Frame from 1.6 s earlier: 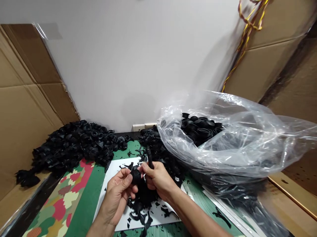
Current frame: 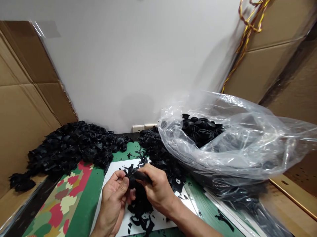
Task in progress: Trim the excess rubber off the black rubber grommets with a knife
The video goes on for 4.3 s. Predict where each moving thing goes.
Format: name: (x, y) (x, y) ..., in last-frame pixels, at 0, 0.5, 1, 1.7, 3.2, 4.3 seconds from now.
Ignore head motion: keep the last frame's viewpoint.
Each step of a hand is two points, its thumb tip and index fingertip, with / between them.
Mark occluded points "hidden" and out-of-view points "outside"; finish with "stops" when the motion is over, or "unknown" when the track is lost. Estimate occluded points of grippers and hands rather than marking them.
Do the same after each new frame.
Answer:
black ribbed rubber grommet: (131, 180) (132, 180) (132, 183) (153, 215) (126, 180) (136, 187)
black-handled trimming knife: (143, 177) (135, 187) (153, 172) (155, 162) (157, 163) (154, 175)
left hand: (131, 176)/(124, 176) (135, 185)/(128, 182) (129, 178)/(127, 177) (143, 195)/(138, 187) (124, 176)/(124, 173) (133, 182)/(136, 182)
right hand: (143, 177)/(136, 180) (143, 186)/(139, 184) (146, 172)/(141, 172) (151, 165)/(152, 170) (151, 162)/(141, 165) (145, 173)/(140, 179)

